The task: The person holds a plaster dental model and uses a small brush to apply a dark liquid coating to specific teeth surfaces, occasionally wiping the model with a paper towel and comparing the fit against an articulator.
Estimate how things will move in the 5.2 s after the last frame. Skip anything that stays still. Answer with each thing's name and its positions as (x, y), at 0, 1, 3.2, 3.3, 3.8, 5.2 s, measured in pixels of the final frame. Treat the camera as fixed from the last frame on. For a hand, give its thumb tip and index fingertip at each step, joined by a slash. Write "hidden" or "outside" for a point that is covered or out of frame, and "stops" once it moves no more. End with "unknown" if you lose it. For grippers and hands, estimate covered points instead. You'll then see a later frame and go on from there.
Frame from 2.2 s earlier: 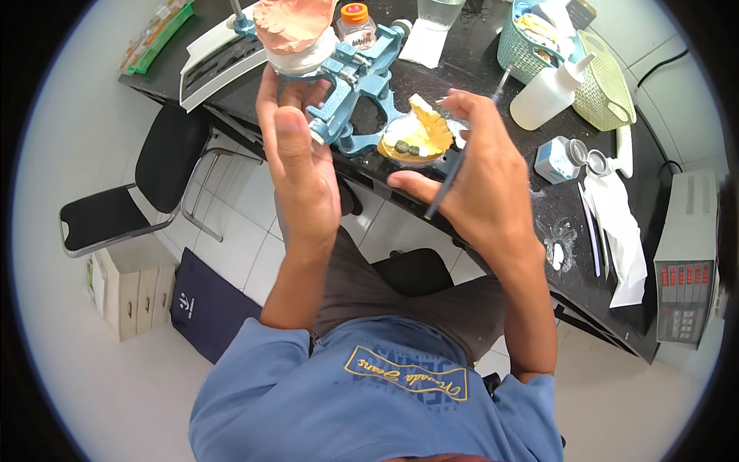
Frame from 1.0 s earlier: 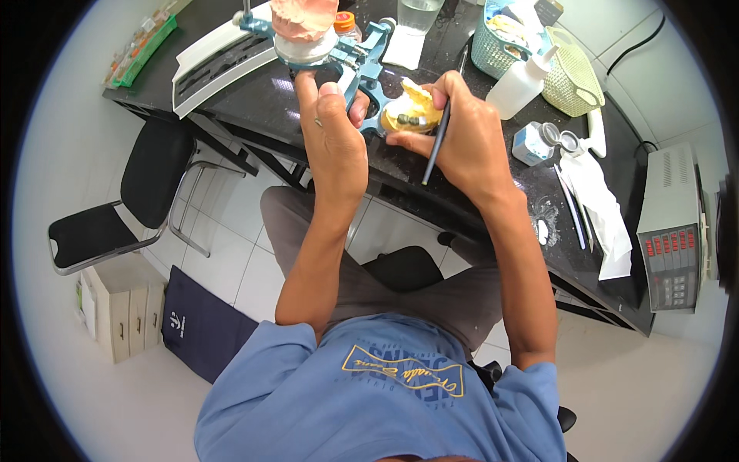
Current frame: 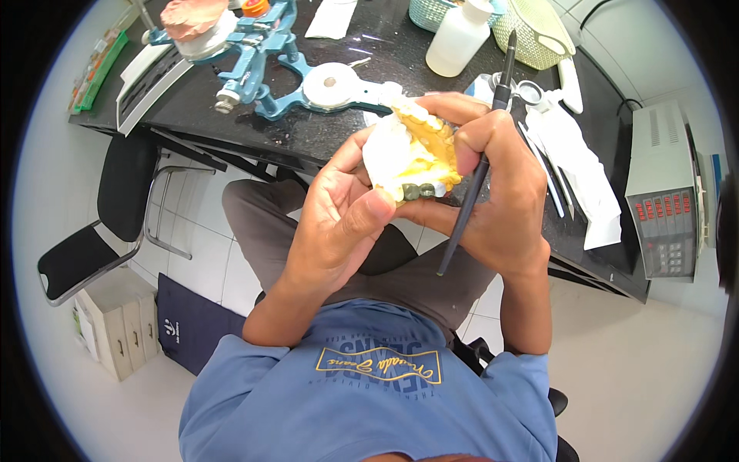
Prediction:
yellow plaster dental model: (412, 155) (343, 162) (356, 144) stops
small dark-handled brush: (480, 169) outside (441, 198) (441, 198) (449, 194) (455, 186)
left hand: (387, 197)/(398, 124) (376, 228)/(324, 128) (366, 207)/(343, 96) unknown
right hand: (390, 212)/(469, 155) outside (429, 206)/(446, 188) (429, 206)/(445, 188) (437, 204)/(452, 183) (449, 201)/(457, 169)

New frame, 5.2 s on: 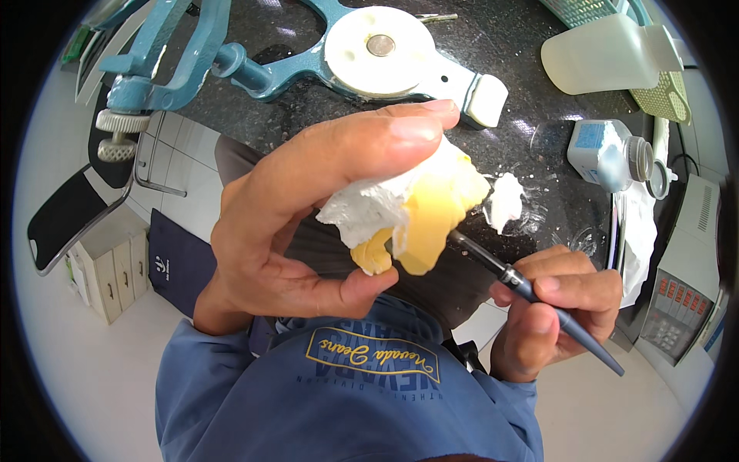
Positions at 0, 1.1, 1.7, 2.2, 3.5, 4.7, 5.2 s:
yellow plaster dental model: (406, 208) (417, 209) (394, 185) (396, 185) (392, 175) stops
small dark-handled brush: (533, 296) (533, 317) (540, 291) (558, 300) (515, 306) (518, 304) (537, 285)
left hand: (389, 272)/(413, 110) (394, 279)/(404, 84) (399, 282)/(372, 80) (400, 303)/(363, 79) (417, 324)/(333, 72) (418, 318)/(331, 71) (402, 285)/(326, 88)
right hand: (517, 308)/(547, 276) (500, 315)/(537, 306) (527, 311)/(569, 281) (533, 321)/(581, 298) (488, 316)/(531, 316) (505, 332)/(543, 308) (527, 301)/(561, 277)

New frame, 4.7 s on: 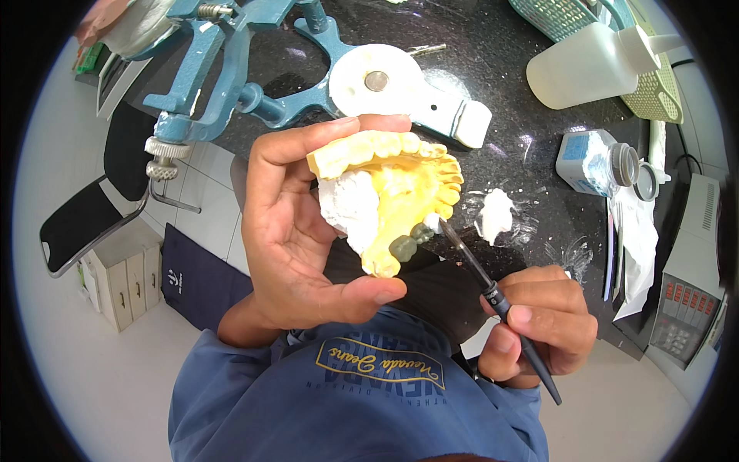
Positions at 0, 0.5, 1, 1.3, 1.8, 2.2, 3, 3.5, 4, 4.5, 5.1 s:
yellow plaster dental model: (385, 196) (382, 195) (386, 198) (394, 201) (393, 206) (377, 203) (345, 199) (556, 295) (592, 332) (563, 302) (571, 333)
small dark-handled brush: (502, 306) (523, 290) (525, 290) (522, 291) (516, 298) (507, 300) (659, 366) (654, 257) (672, 260) (680, 266) (645, 304)
white paper towel: (636, 245) (636, 245) (636, 245) (636, 245) (636, 245) (636, 245) (636, 245) (639, 222) (650, 237) (658, 246) (643, 242)
left hand: (406, 313)/(335, 107) (400, 290)/(329, 128) (396, 286)/(334, 126) (399, 285)/(362, 110) (403, 286)/(368, 106) unknown
right hand: (492, 332)/(526, 309) (514, 304)/(545, 281) (515, 307)/(548, 278) (511, 308)/(545, 281) (497, 308)/(529, 286) (485, 307)/(516, 290) (621, 412)/(659, 371) (646, 233)/(657, 212) (667, 233)/(667, 233) (694, 242)/(694, 236) (648, 279)/(655, 269)

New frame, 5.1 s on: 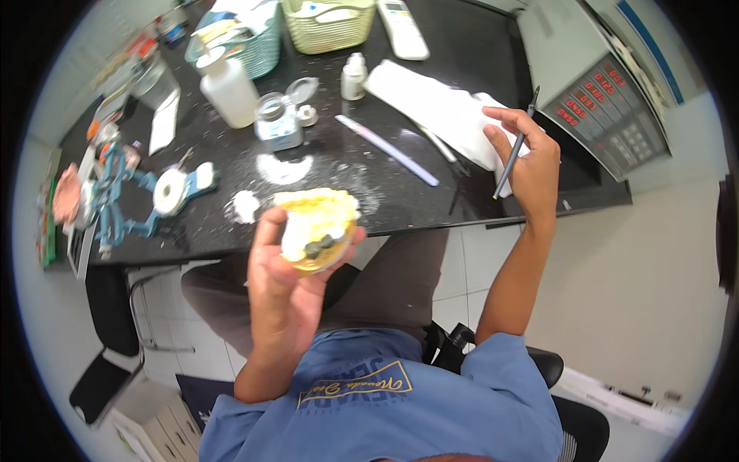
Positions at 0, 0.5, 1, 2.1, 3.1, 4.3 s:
yellow plaster dental model: (316, 229) (318, 268) (315, 271) (320, 247) (325, 243) (294, 255)
small dark-handled brush: (517, 147) (512, 99) (562, 74) (527, 141) (572, 117) (399, 275)
white paper towel: (436, 110) (426, 68) (483, 59) (404, 110) stops
white paper towel: (499, 162) (499, 162) (499, 162) (506, 160) (534, 149) (284, 232)
left hand: (276, 264)/(303, 203) (290, 310)/(306, 240) (285, 311)/(305, 238) (244, 259)/(316, 212) (244, 234)/(343, 217) (238, 292)/(287, 211)
right hand: (488, 127)/(495, 114) (483, 68)/(489, 68) (538, 32)/(544, 30) (519, 122)/(525, 119) (562, 92)/(571, 83) (323, 263)/(346, 217)

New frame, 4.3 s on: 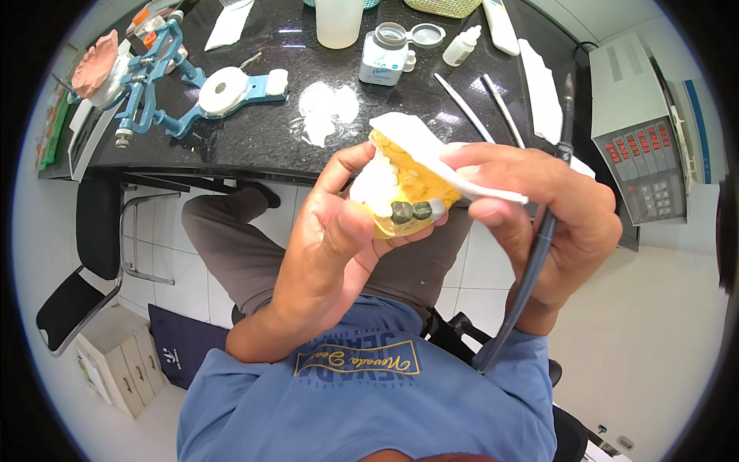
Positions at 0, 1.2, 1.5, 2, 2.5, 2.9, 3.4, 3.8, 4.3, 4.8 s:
yellow plaster dental model: (404, 187) (391, 192) (403, 193) (411, 194) (383, 208) (352, 189) (350, 181) (350, 179) (332, 220) (271, 164)
small dark-handled brush: (544, 231) (508, 206) (516, 220) (625, 185) (607, 191) (530, 169) (511, 185) (513, 188) (513, 182) (314, 152)
white paper towel: (433, 154) (414, 158) (418, 158) (577, 132) (579, 195) stops
left hand: (353, 208)/(382, 143) (334, 161)/(394, 148) (329, 154)/(410, 158) (325, 149)/(421, 172) (352, 203)/(372, 163) (392, 242)/(302, 140) (391, 218)/(304, 136) (389, 212)/(303, 135) (288, 248)/(302, 169) (210, 208)/(236, 125)
right hand: (478, 200)/(486, 164) (429, 216)/(441, 177) (447, 192)/(453, 157) (617, 119)/(611, 114) (642, 185)/(605, 122) (504, 151)/(516, 139) (481, 177)/(491, 161) (480, 180)/(482, 163) (487, 191)/(503, 165) (261, 220)/(299, 140)

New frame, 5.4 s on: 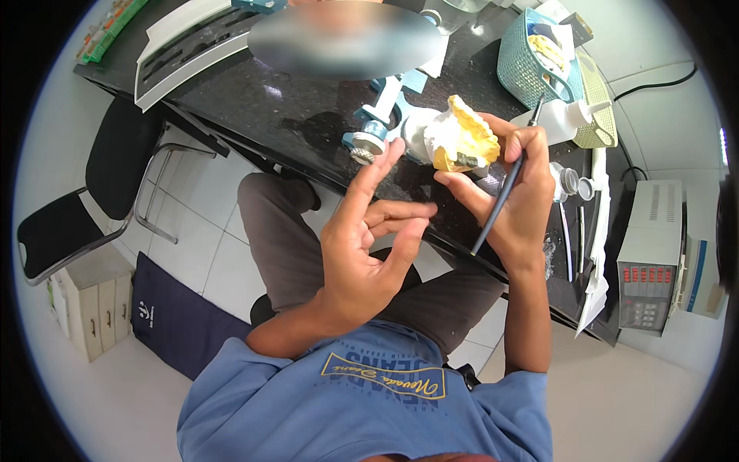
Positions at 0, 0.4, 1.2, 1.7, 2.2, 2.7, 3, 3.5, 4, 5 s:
yellow plaster dental model: (461, 137) (444, 130) (434, 125) (439, 122) (509, 170) (537, 231) (543, 244) (546, 258) (544, 270) (539, 281)
small dark-handled brush: (510, 178) (492, 166) (512, 181) (514, 188) (613, 245) (641, 297) (644, 309) (639, 312) (633, 307) (624, 308)
blue articulator with pink cast: (379, 102) (379, 102) (384, 88) (377, 71) (460, 172) (542, 268) (555, 291) (563, 312) (549, 332) (574, 323)
left hand: (422, 222)/(381, 143) (424, 217)/(388, 136) (278, 93)/(280, 49) (319, 28)/outside (518, 81)/outside (614, 277)/(565, 48) (619, 325)/(586, 71) (622, 373)/(618, 111) (647, 406)/(613, 142) (595, 402)/(653, 189)
right hand: (442, 172)/(509, 154) (428, 162)/(493, 142) (479, 177)/(516, 168) (485, 172)/(520, 166) (590, 196)/(616, 208) (640, 251)/(648, 257) (648, 269)/(652, 270) (642, 273)/(646, 273) (641, 273)/(636, 270) (622, 282)/(629, 273)

